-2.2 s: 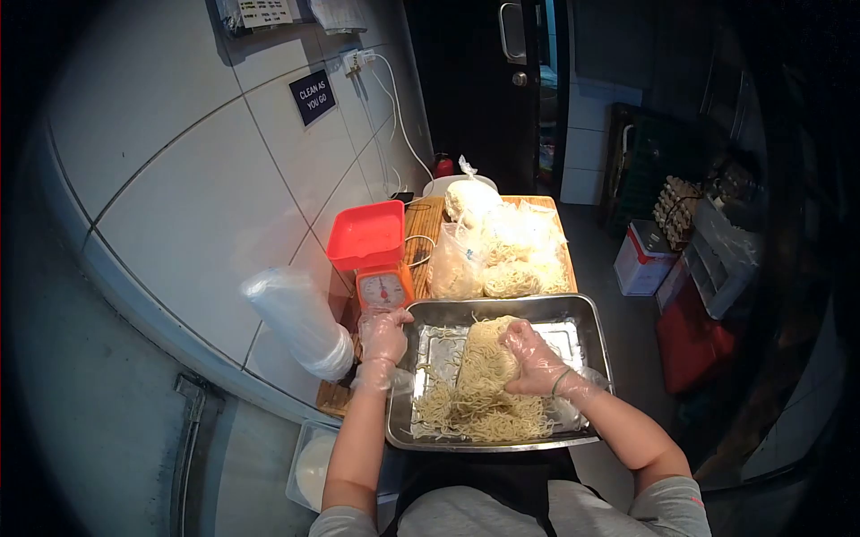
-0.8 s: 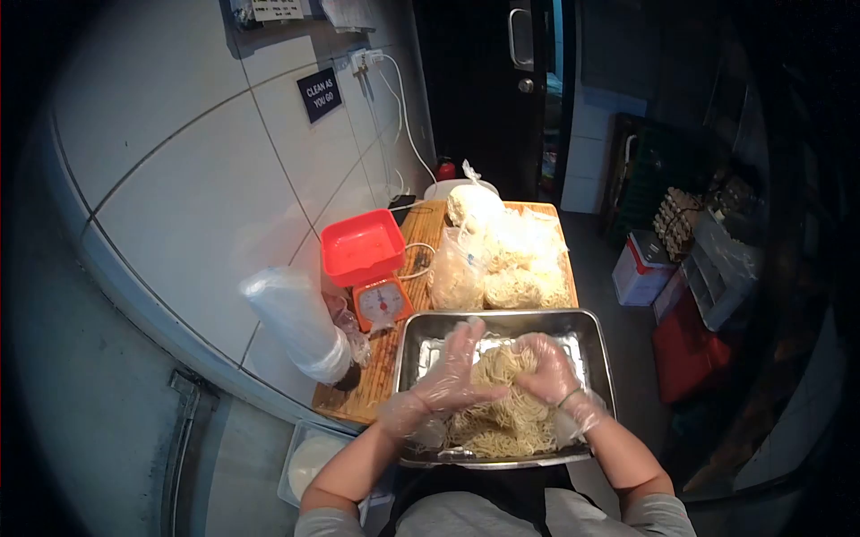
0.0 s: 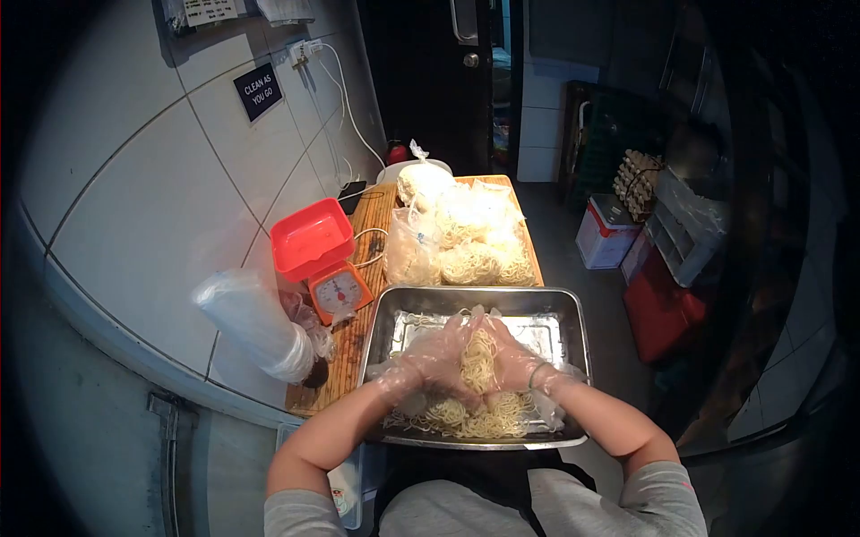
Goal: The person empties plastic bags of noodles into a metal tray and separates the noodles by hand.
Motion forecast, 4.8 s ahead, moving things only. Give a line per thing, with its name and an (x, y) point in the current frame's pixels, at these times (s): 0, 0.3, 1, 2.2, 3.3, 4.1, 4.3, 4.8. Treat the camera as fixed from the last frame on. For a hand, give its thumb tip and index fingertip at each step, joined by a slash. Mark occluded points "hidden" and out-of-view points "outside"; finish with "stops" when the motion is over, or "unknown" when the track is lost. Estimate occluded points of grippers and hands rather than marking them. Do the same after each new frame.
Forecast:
left hand: (472, 392)/(477, 309) (474, 355)/(476, 320) (465, 388)/(470, 315) (485, 353)/(484, 314) (478, 334)/(485, 306) (438, 331)/(433, 311) (471, 360)/(466, 327) (468, 346)/(468, 313)
right hand: (477, 385)/(469, 333) (490, 355)/(495, 315) (475, 390)/(470, 322) (475, 350)/(466, 314) (506, 311)/(505, 308) (510, 326)/(501, 312) (469, 351)/(462, 340) (466, 346)/(462, 318)

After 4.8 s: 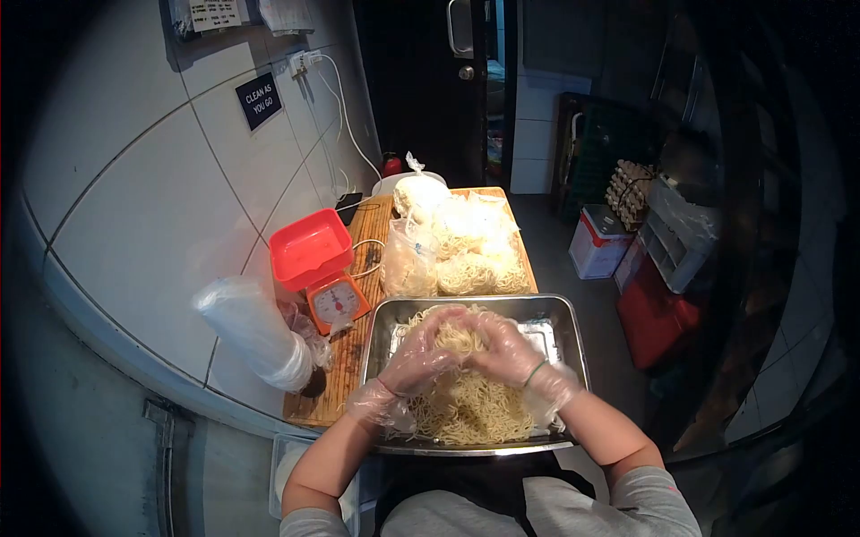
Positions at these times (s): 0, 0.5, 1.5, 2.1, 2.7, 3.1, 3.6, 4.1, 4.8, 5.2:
pile of yellow noodles: (466, 381) (473, 377) (477, 377) (470, 382) (478, 372) (468, 382) (484, 372) (480, 382) (483, 375) (468, 384)
left hand: (467, 353)/(466, 320) (452, 358)/(448, 319) (463, 395)/(429, 326) (474, 339)/(466, 306) (424, 356)/(431, 349) (436, 380)/(436, 335) (444, 388)/(440, 341) (463, 364)/(453, 338) (452, 382)/(442, 342) (427, 331)/(426, 334)
right hand: (465, 353)/(460, 325) (510, 321)/(502, 315) (518, 331)/(522, 316) (457, 346)/(449, 313) (449, 399)/(425, 359) (451, 364)/(460, 354) (457, 380)/(442, 346) (470, 349)/(470, 314) (460, 389)/(449, 346) (456, 356)/(448, 326)

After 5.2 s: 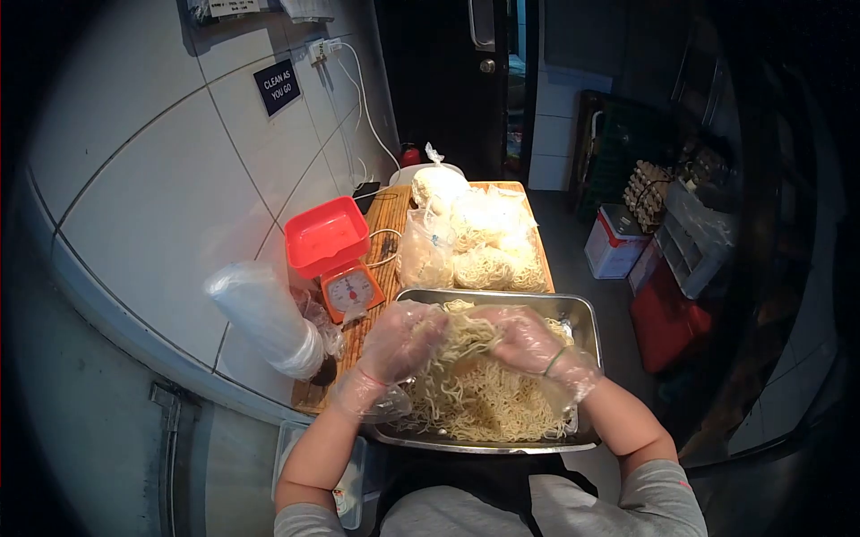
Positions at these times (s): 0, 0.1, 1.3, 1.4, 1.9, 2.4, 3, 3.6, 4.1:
pile of yellow noodles: (481, 380) (488, 371) (498, 368) (494, 375) (489, 374) (484, 379) stops
left hand: (444, 324)/(441, 327) (435, 306)/(440, 312) (458, 355)/(443, 320) (446, 392)/(447, 340) (444, 337)/(440, 319) (457, 333)/(466, 320) (462, 358)/(455, 314) (431, 360)/(431, 328) (455, 353)/(465, 320)
right hand: (471, 351)/(464, 320) (492, 344)/(484, 293) (479, 391)/(461, 366) (472, 381)/(454, 354) (506, 340)/(514, 322) (470, 352)/(461, 317) (473, 355)/(456, 330) (483, 346)/(490, 333) (476, 340)/(459, 323)

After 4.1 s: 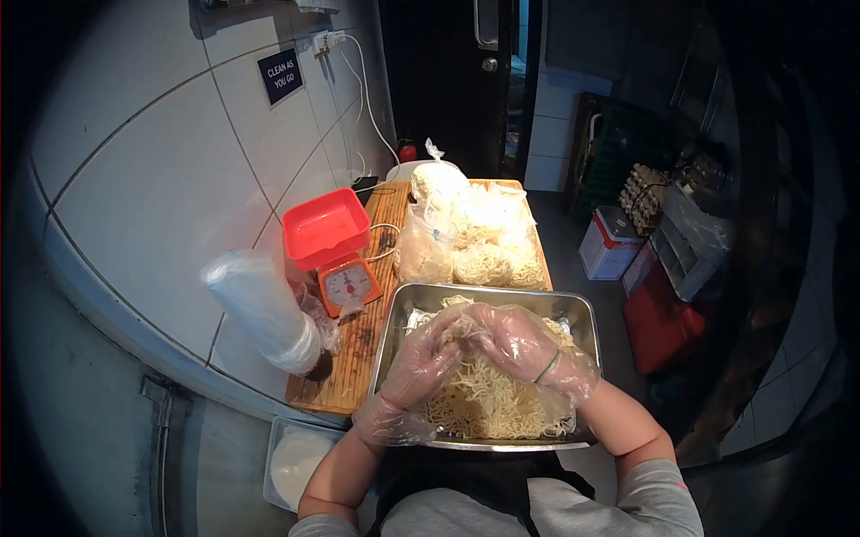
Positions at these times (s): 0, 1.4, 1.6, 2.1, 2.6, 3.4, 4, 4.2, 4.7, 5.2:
pile of yellow noodles: (488, 380) (478, 375) (473, 378) (478, 373) (479, 376) (482, 366) (502, 366) (493, 375) stops
left hand: (459, 348)/(469, 315) (403, 356)/(410, 332) (407, 357)/(414, 338) (468, 365)/(470, 329) (457, 370)/(457, 341) (445, 322)/(451, 308) (497, 343)/(502, 316) (452, 349)/(459, 326) (445, 345)/(451, 328) (474, 337)/(468, 312)
right hand: (480, 335)/(463, 318) (489, 382)/(452, 358) (497, 352)/(468, 332) (488, 318)/(489, 314) (483, 358)/(474, 335) (512, 319)/(499, 300) (548, 295)/(555, 281) (543, 344)/(521, 316) (523, 333)/(506, 313) (512, 394)/(483, 356)

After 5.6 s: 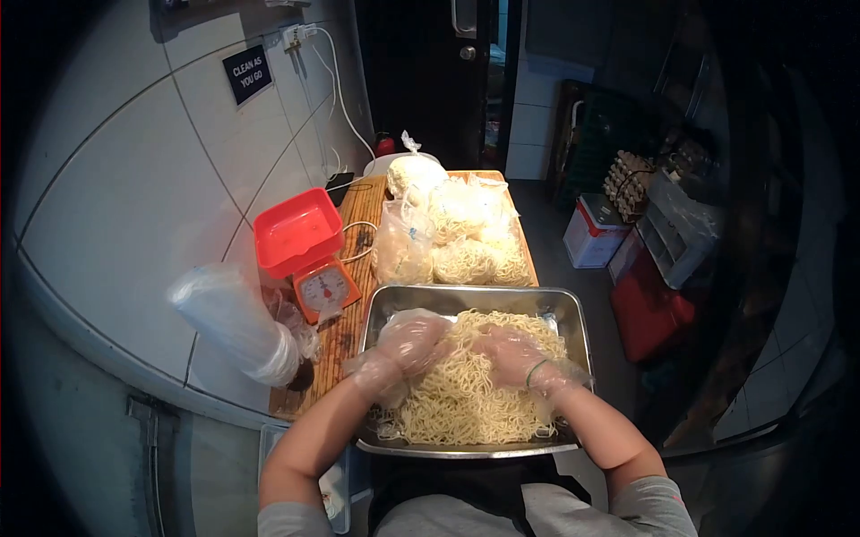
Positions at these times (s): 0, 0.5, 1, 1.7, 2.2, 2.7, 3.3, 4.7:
pile of yellow noodles: (472, 381) (456, 361) (459, 339) (465, 380) (462, 384) (462, 382) (466, 398) (467, 390)
left hand: (449, 346)/(436, 337) (431, 333)/(432, 315) (425, 341)/(424, 326) (439, 354)/(430, 331) (434, 354)/(442, 317) (429, 323)/(439, 310) (453, 346)/(456, 332) (426, 420)/(445, 373)
right hand: (496, 374)/(472, 349) (477, 351)/(461, 327) (479, 354)/(460, 325) (480, 376)/(463, 340) (481, 384)/(463, 349) (478, 379)/(459, 340) (452, 353)/(450, 317) (507, 413)/(477, 357)

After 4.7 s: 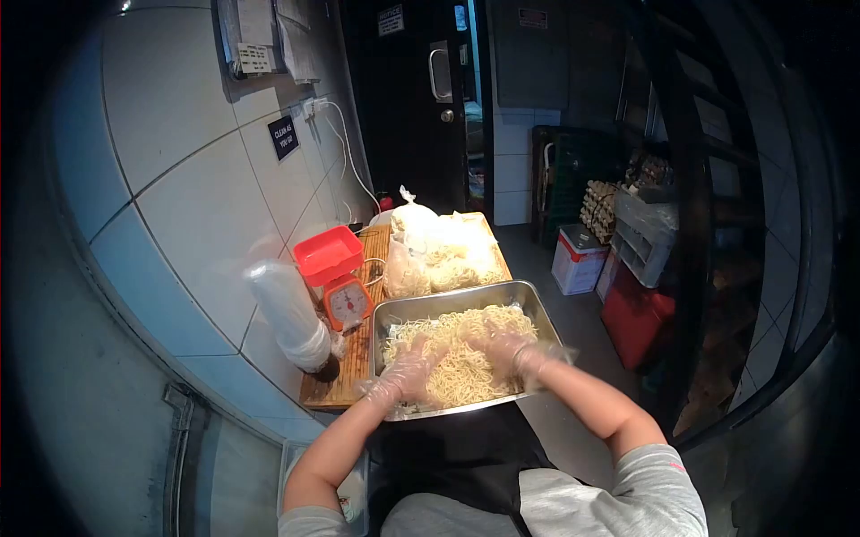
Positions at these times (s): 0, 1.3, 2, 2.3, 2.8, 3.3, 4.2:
pile of yellow noodles: (462, 360) (464, 351) (456, 357) (454, 348) (454, 336) (461, 332) (456, 351)
left hand: (433, 389)/(444, 349) (429, 322)/(436, 287) (453, 359)/(449, 326) (441, 308)/(438, 283) (415, 301)/(413, 276) (456, 305)/(455, 287) (433, 306)/(426, 290)
right hand: (496, 375)/(467, 333) (496, 299)/(489, 271) (469, 364)/(465, 324) (472, 304)/(475, 280) (483, 249)/(473, 245) (479, 179)/(470, 181) (469, 307)/(467, 304)

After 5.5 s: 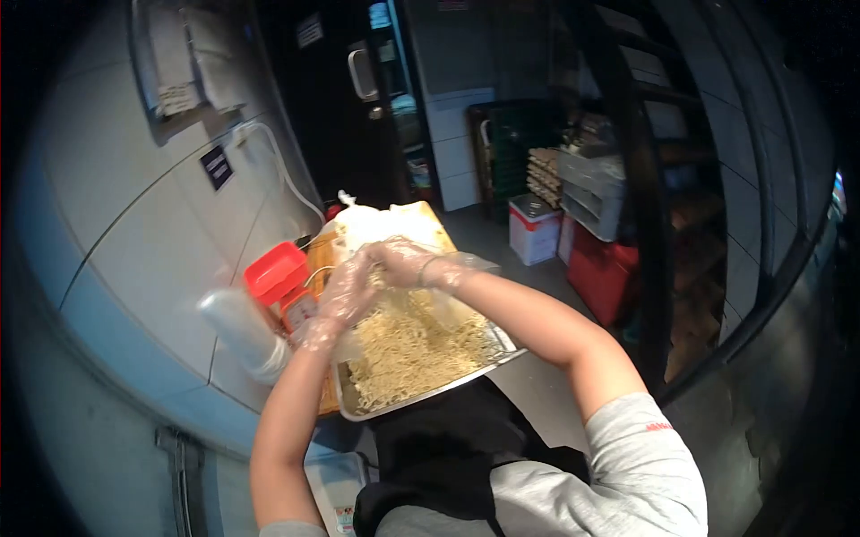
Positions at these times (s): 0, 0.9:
right hand: (384, 277)/(368, 264) (391, 289)/(384, 271)

